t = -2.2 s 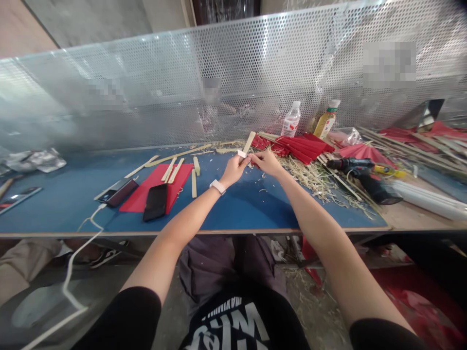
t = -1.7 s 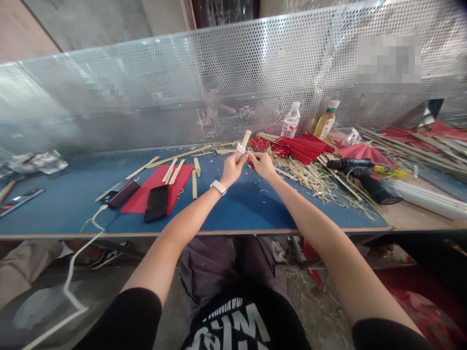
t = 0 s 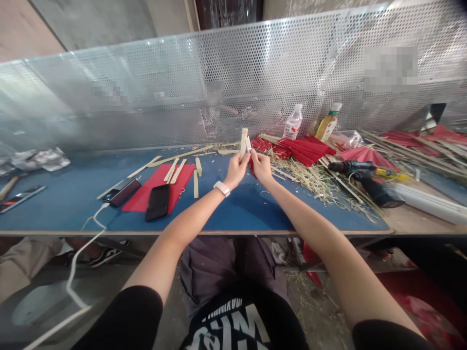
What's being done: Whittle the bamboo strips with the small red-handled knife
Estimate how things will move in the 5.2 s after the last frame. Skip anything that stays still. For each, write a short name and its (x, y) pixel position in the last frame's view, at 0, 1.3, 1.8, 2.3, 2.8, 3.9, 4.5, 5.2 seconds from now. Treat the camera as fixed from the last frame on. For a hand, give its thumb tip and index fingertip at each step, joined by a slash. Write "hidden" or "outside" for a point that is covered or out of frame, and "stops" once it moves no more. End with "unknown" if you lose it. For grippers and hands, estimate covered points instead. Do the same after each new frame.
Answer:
flat bamboo strip: (243, 147) (248, 152) (246, 151) (246, 152) (248, 155) (245, 158) stops
left hand: (249, 151)/(248, 160) (255, 159)/(250, 163) (253, 155)/(248, 161) (255, 155)/(251, 157) (255, 156)/(249, 163) (256, 158)/(250, 163) (257, 160)/(244, 167) (255, 156)/(243, 164)
right hand: (253, 146)/(253, 164) (248, 154)/(258, 167) (247, 150)/(256, 165) (249, 150)/(257, 165) (249, 152)/(260, 166) (248, 153)/(259, 167) (248, 155)/(260, 167) (248, 150)/(259, 164)

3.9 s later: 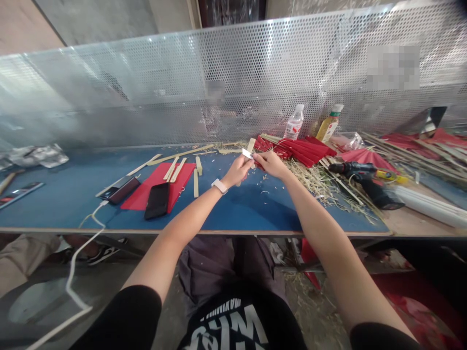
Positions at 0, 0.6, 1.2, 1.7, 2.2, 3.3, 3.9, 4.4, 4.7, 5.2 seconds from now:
left hand: (257, 157)/(251, 163) (258, 159)/(245, 167) (256, 156)/(243, 164) (258, 160)/(247, 164) (257, 156)/(241, 163) unknown
right hand: (250, 153)/(260, 167) (250, 155)/(261, 167) (250, 149)/(260, 164) (251, 155)/(262, 167) (249, 151)/(257, 166) (256, 150)/(261, 165) (253, 158)/(259, 171) (254, 161)/(260, 176) stops

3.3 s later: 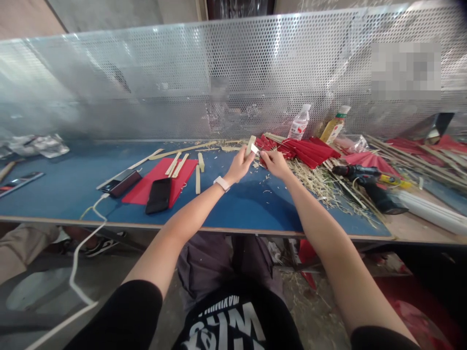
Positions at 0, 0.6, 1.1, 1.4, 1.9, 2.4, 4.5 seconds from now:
flat bamboo strip: hidden (250, 159) (252, 162) (251, 163) (251, 163) (249, 166) (246, 169)
small red-handled knife: (260, 155) (258, 162) (259, 165) stops
right hand: (260, 149)/(264, 164) (256, 157)/(261, 170) (257, 160)/(262, 176) (256, 160)/(261, 174) (255, 161)/(261, 175) (255, 162)/(261, 177) (253, 166)/(254, 165)

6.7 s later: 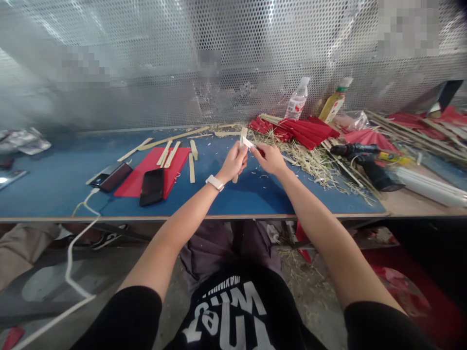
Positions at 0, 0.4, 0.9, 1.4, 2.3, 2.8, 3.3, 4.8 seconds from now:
left hand: (250, 142)/(245, 151) (253, 146)/(245, 153) (255, 150)/(241, 157) (256, 151)/(243, 155) (256, 146)/(239, 156) (255, 148)/(242, 155) (254, 149)/(237, 157) (244, 147)/(241, 153)

